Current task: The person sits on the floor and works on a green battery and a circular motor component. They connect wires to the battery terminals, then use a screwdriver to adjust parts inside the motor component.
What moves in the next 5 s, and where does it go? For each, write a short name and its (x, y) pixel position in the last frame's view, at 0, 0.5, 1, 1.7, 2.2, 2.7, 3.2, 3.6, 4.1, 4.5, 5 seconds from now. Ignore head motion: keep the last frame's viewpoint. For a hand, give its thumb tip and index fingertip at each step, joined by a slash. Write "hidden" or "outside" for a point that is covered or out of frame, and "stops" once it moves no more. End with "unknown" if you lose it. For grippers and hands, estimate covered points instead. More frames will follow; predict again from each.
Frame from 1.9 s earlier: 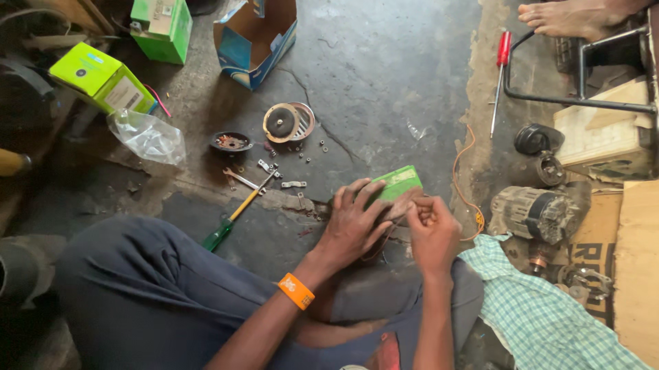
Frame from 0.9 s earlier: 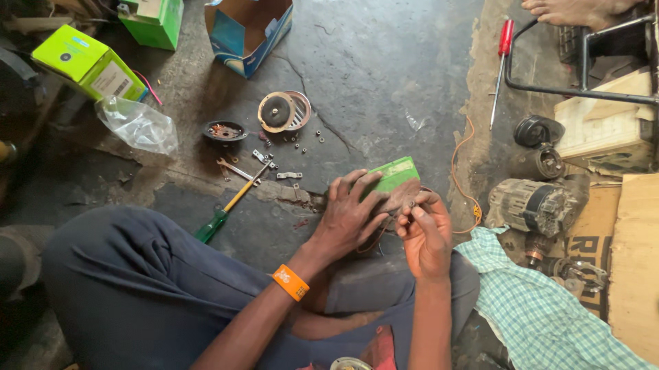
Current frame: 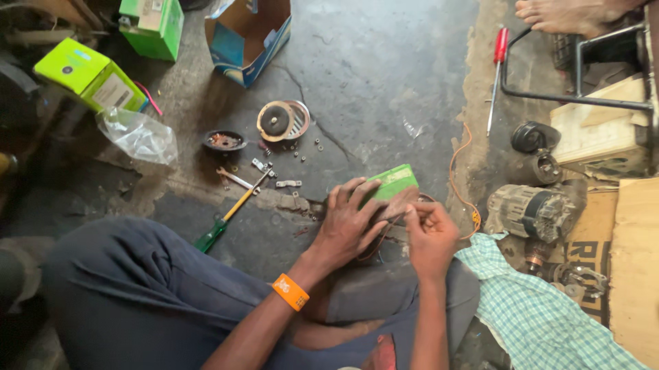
left hand: (384, 223)/(383, 201) (395, 230)/(397, 208) (392, 232)/(393, 216) (389, 230)/(388, 211) (387, 230)/(385, 210) stops
right hand: (408, 206)/(410, 204) (407, 212)/(410, 216) (416, 211)/(420, 212) (410, 208)/(413, 211) (398, 212)/(401, 217) (401, 213)/(406, 218) (407, 219)/(407, 222) (418, 221)/(414, 213) (420, 220)/(417, 212) (429, 217)/(424, 206) (429, 217)/(427, 207)

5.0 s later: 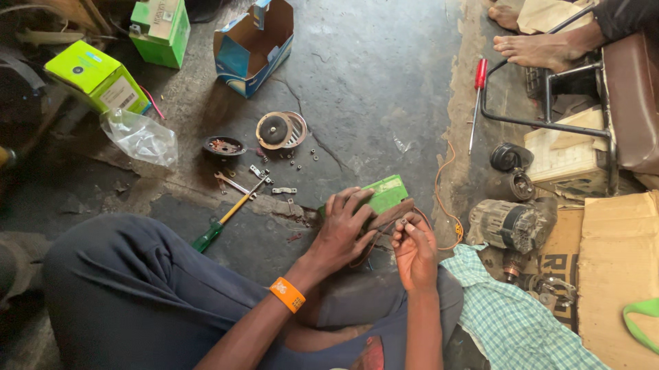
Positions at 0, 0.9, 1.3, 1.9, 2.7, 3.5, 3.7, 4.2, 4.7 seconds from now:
small metal sleeve: (405, 223) hidden hidden hidden hidden (450, 196) (501, 216) (463, 259) (461, 269)
left hand: (373, 235)/(371, 214) (378, 233)/(375, 211) (379, 233)/(377, 211) (376, 229)/(384, 213) (378, 230)/(382, 214) (375, 236)/(373, 222) (379, 240)/(380, 224) (368, 240)/(369, 223) (366, 240)/(368, 222)
right hand: (411, 227)/(408, 218) (393, 224)/(397, 225) (401, 214)/(404, 215) (402, 215)/(406, 215) (403, 214)/(407, 215) (456, 196)/(453, 192) (507, 229)/(505, 217) (469, 264)/(468, 251) (470, 273)/(460, 253)

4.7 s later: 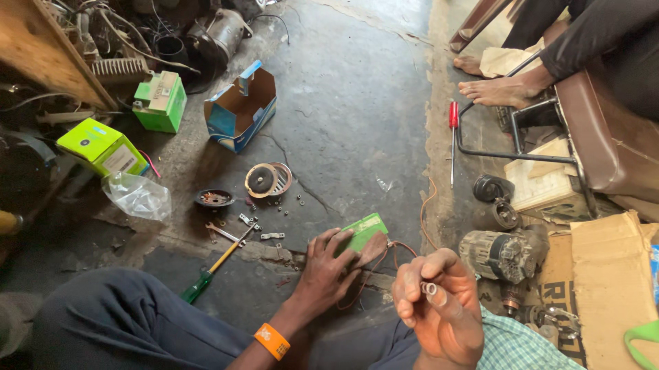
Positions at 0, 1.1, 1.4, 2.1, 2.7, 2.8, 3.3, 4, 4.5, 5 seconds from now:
small metal sleeve: (429, 289) (417, 290) (409, 293) (406, 291) (414, 293) (414, 291) (408, 286) (390, 243) hidden hidden
left hand: (355, 273)/(355, 255) (356, 273)/(355, 256) (356, 273)/(354, 256) (356, 273)/(354, 256) (355, 272)/(354, 255) (355, 274)/(353, 256) (355, 274)/(353, 256) (358, 273)/(355, 257) (352, 261)/(356, 247) (352, 258)/(354, 235)
right hand: (437, 291)/(428, 274) (430, 289)/(415, 282) (422, 299)/(413, 286) (419, 305)/(412, 285) (428, 301)/(413, 281) (428, 298)/(411, 279) (425, 294)/(408, 282) (403, 251)/(402, 239) (385, 246)/(385, 240) (367, 250)/(367, 248)

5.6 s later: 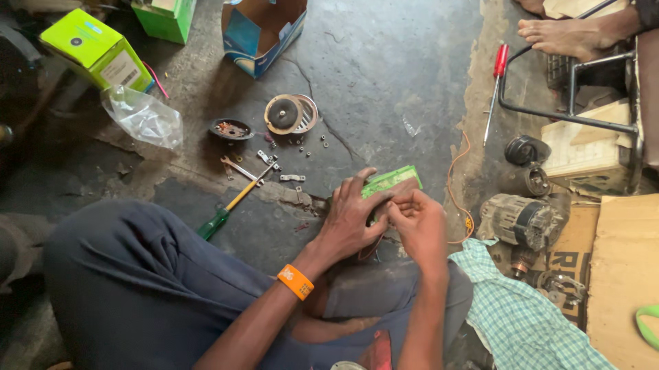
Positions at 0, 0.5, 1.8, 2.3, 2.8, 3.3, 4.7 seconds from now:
left hand: (385, 219)/(391, 193) (385, 219)/(391, 192) (381, 221)/(388, 194) (382, 220)/(390, 193) (382, 219)/(389, 192) (383, 220)/(390, 192) (369, 326)/(390, 267)
right hand: (392, 206)/(395, 206) (395, 207)/(398, 208) (396, 203)/(398, 205) (413, 205)/(417, 207) (407, 189)/(400, 200) (409, 192)/(405, 195) (410, 192)/(407, 191)

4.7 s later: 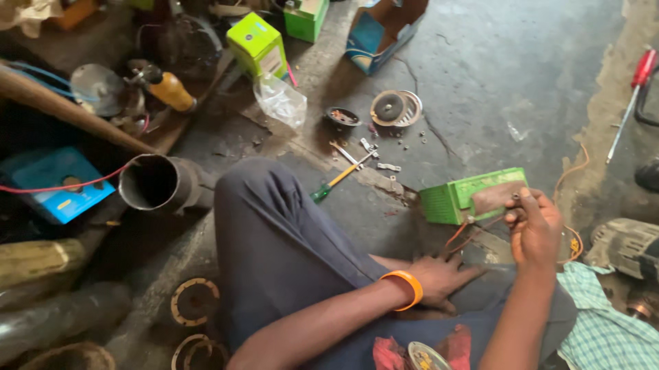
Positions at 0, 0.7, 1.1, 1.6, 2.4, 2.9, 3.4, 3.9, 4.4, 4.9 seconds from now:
small metal sleeve: (516, 196) hidden hidden hidden (380, 226) stops
left hand: (449, 317)/(484, 267) (450, 312)/(474, 272) (471, 278)/(461, 261) (462, 288)/(457, 265) (464, 297)/(498, 290) (412, 306)/(419, 293) (201, 267)/(190, 256) (202, 264)/(188, 250) (377, 217)/(378, 194) (348, 114)/(328, 108)
right hand: (526, 192)/(521, 191) (423, 211)/(421, 207) (383, 225)/(375, 220) (392, 231)/(386, 219) (506, 313)/(544, 295) (488, 292)/(525, 289) unknown

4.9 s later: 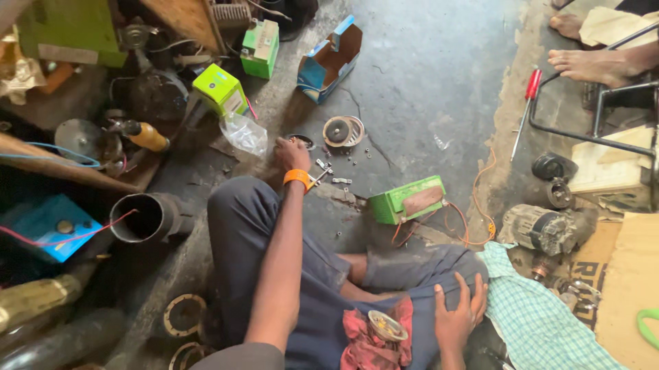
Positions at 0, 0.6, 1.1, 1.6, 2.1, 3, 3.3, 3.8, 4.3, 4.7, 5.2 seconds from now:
black round housing with copper coil: (300, 143) (341, 175) (352, 247) (365, 267) (356, 270) (295, 144) stops
rusty round housing with yellow insert: (387, 326) (387, 326) (387, 326) (387, 326) (387, 326) (392, 325) (396, 333) (334, 160) (325, 164) (338, 171) (333, 183)
left hand: (303, 138)/(285, 135) (333, 169)/(334, 164) (346, 239)/(355, 234) (345, 255)/(361, 245) (343, 263)/(358, 246) (396, 346)/(404, 322) (401, 333)/(405, 328) (318, 148)/(330, 151) (319, 144)/(323, 142) (336, 157)/(341, 149) (318, 148)/(346, 160)
right hand: (437, 289)/(457, 276) (439, 288)/(459, 275) (442, 289)/(463, 276) (442, 288)/(463, 274) (442, 287)/(463, 274) (442, 288)/(463, 277) (440, 287)/(458, 275) (370, 273)/(369, 263) (350, 220)/(353, 210) (348, 207)/(355, 203) (362, 201)/(362, 195)

